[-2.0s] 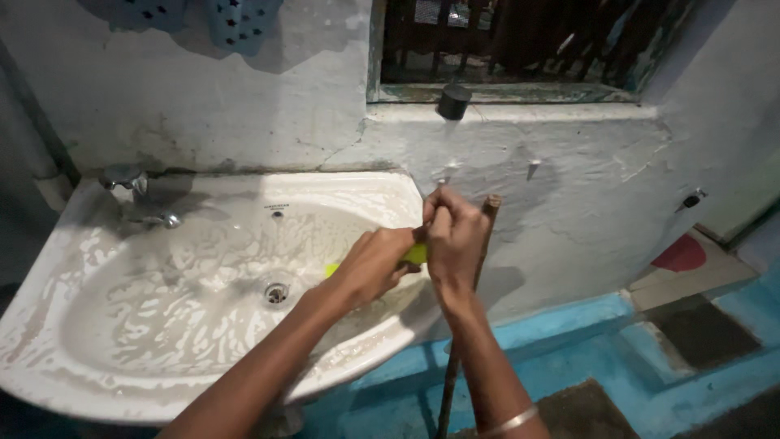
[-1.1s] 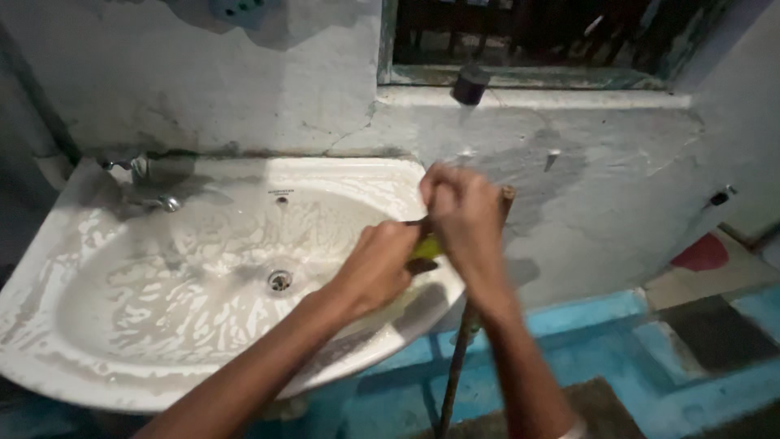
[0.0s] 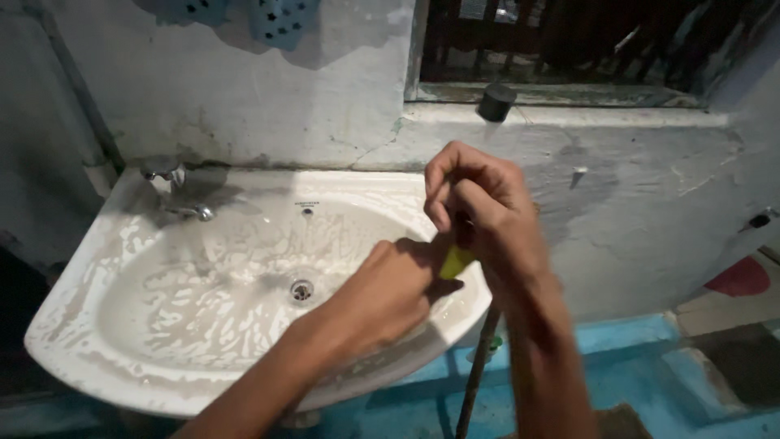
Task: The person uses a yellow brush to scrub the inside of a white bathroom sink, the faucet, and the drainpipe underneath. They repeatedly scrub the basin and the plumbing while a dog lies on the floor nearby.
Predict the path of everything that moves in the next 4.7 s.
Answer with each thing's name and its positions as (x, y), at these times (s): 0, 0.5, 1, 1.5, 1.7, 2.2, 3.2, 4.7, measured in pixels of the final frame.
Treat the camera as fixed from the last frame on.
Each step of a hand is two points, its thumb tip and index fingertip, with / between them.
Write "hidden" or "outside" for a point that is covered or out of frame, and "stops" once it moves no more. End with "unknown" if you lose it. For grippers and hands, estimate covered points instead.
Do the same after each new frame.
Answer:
yellow long-handled scrub brush: (453, 262) (394, 281) (367, 291) (261, 296) (253, 315) (233, 294) (174, 271) (167, 279)
left hand: (426, 291)/(425, 284) (383, 305)/(375, 303) (378, 295)/(351, 300) (373, 294)/(347, 292) (375, 314)/(352, 304) (341, 330)/(339, 314) (264, 330)/(264, 313) (274, 336)/(251, 334)
right hand: (457, 202)/(437, 202) (386, 220)/(355, 214) (369, 214)/(346, 215) (354, 233)/(333, 239) (387, 230)/(375, 224) (370, 239)/(362, 246) (185, 329)/(198, 315) (296, 311)/(301, 303)

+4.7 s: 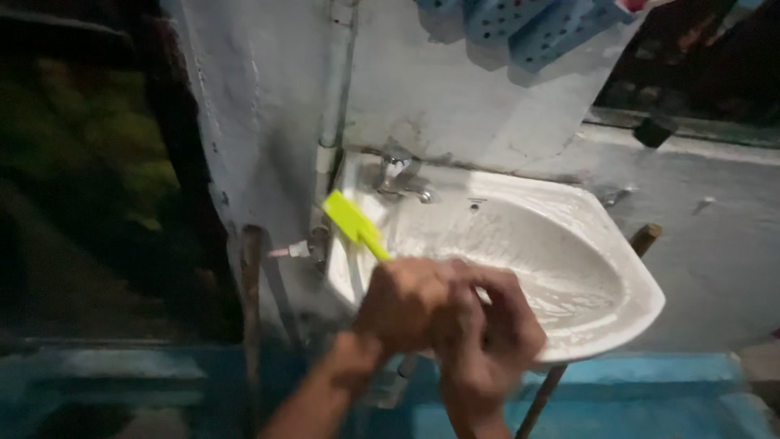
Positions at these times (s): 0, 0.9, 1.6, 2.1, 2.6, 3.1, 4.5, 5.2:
yellow long-handled scrub brush: (377, 249) (446, 354) (487, 379) (559, 393) (565, 400) (547, 380) (519, 380) (506, 369)
left hand: (484, 309)/(450, 304) (618, 433)/(562, 425) outside outside outside outside/(528, 400) (504, 414)/(497, 418) (491, 412)/(489, 413)
right hand: (492, 291)/(491, 285) (605, 406)/(601, 394) outside outside outside outside/(557, 413) outside/(506, 411) (480, 430)/(492, 407)

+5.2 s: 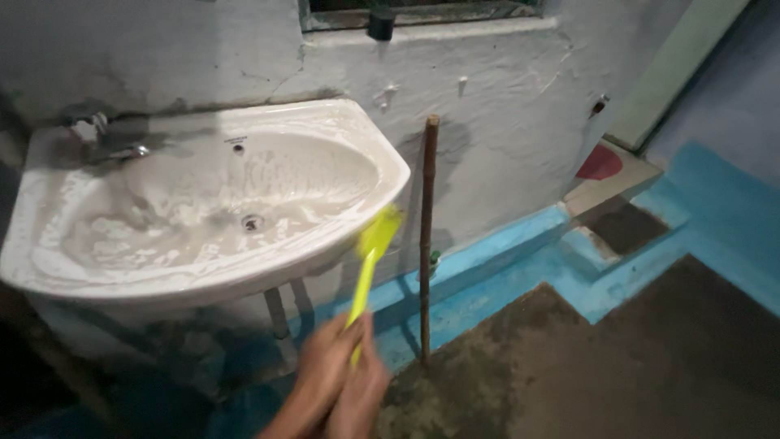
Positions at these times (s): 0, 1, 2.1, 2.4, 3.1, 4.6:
yellow long-handled scrub brush: (366, 278) (342, 306) (235, 333) (198, 342) (196, 315) (64, 291)
left hand: (358, 321)/(363, 323) (314, 362)/(324, 351) (193, 404)/(208, 398) (110, 389)/(140, 356) (139, 370)/(162, 373) (50, 367)/(84, 312)
right hand: (356, 340)/(367, 317) (316, 378)/(330, 351) (204, 394)/(225, 361) (150, 368)/(200, 332) (128, 361)/(186, 337) outside/(51, 313)

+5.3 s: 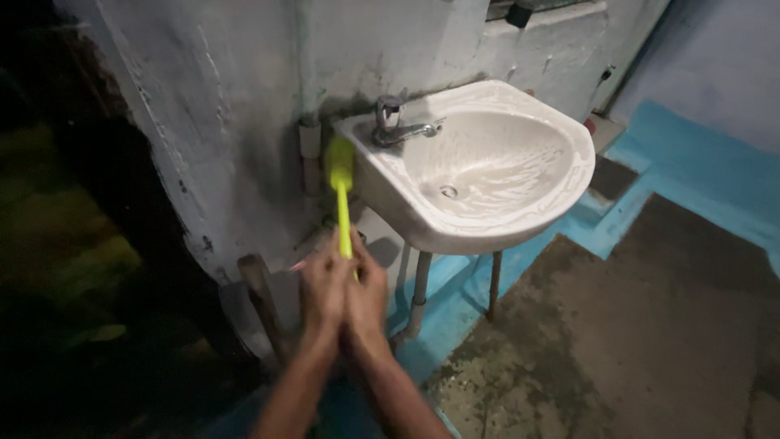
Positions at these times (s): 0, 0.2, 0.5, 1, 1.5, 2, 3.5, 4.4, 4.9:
yellow long-handled scrub brush: (342, 207) (357, 230) (336, 191) (342, 199) (348, 199) (364, 213) (434, 269) (450, 256) (482, 186)
left hand: (339, 263)/(343, 258) (359, 290)/(353, 258) (336, 254)/(331, 230) (344, 250)/(337, 222) (357, 260)/(349, 231) (371, 275)/(369, 256) (465, 343)/(445, 316) (449, 278)/(447, 264) (471, 238)/(470, 206)
right hand: (341, 273)/(354, 247) (350, 293)/(367, 258) (334, 257)/(347, 230) (333, 251)/(347, 226) (348, 259)/(360, 233) (362, 277)/(376, 250) (465, 358)/(460, 313) (453, 267)/(460, 247) (466, 237)/(481, 212)

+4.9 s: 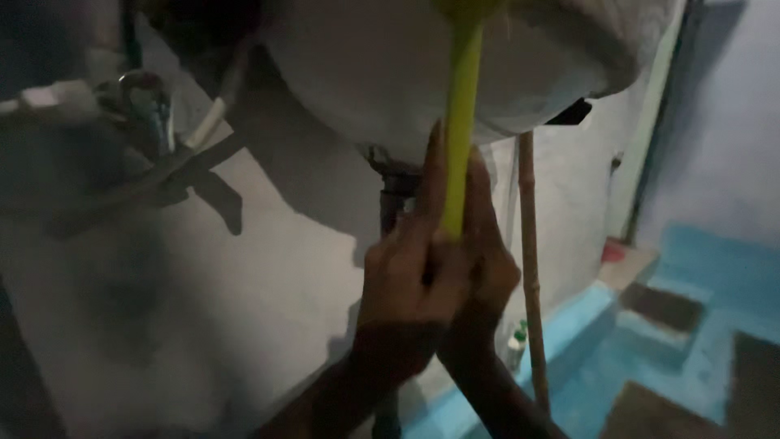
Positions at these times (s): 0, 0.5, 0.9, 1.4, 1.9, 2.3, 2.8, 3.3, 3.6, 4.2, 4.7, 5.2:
yellow long-handled scrub brush: (462, 104) (402, 129) (380, 96) (392, 186) (388, 261) (385, 303) (389, 318) (383, 351) (373, 316) (393, 348) (395, 356) (377, 354)
left hand: (463, 233)/(450, 170) (437, 216)/(400, 152) (482, 169)/(414, 124) (475, 239)/(431, 205) (420, 348)/(397, 298) (408, 393)/(390, 347) (405, 398)/(387, 353) (399, 409)/(381, 363) (390, 399)/(372, 355) (413, 408)/(402, 378) (410, 409)/(397, 366) (394, 423)/(381, 374)
right hand: (453, 233)/(475, 177) (405, 230)/(418, 189) (430, 204)/(420, 132) (414, 265)/(421, 204) (398, 317)/(408, 272) (393, 383)/(407, 333) (391, 406)/(405, 351) (392, 416)/(394, 366) (387, 397)/(389, 348) (399, 407)/(400, 369) (388, 404)/(405, 354) (385, 411)/(388, 367)

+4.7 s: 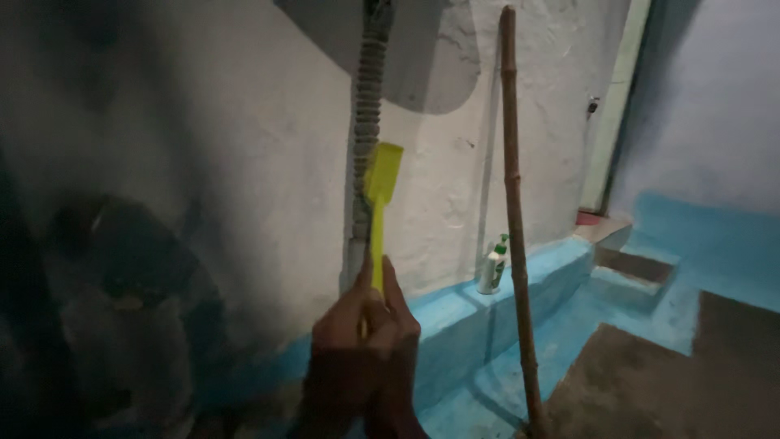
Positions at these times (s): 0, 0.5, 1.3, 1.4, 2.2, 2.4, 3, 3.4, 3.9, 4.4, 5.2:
yellow long-handled scrub brush: (378, 232) (359, 228) (365, 225) (360, 217) (373, 209) (376, 186) (360, 231) (349, 248) outside outside outside
left hand: (392, 278)/(380, 243) (375, 292)/(363, 250) (379, 274)/(361, 231) (376, 268)/(357, 230) (393, 270)/(382, 233) (386, 271)/(367, 238) (375, 289)/(367, 262) (382, 287)/(366, 254) outside outside outside
right hand: (369, 283)/(389, 242) (366, 290)/(370, 256) (373, 274)/(382, 247) (373, 275)/(381, 244) (370, 273)/(388, 230) (374, 267)/(387, 222) (371, 292)/(377, 246) (374, 277)/(382, 235) outside outside outside

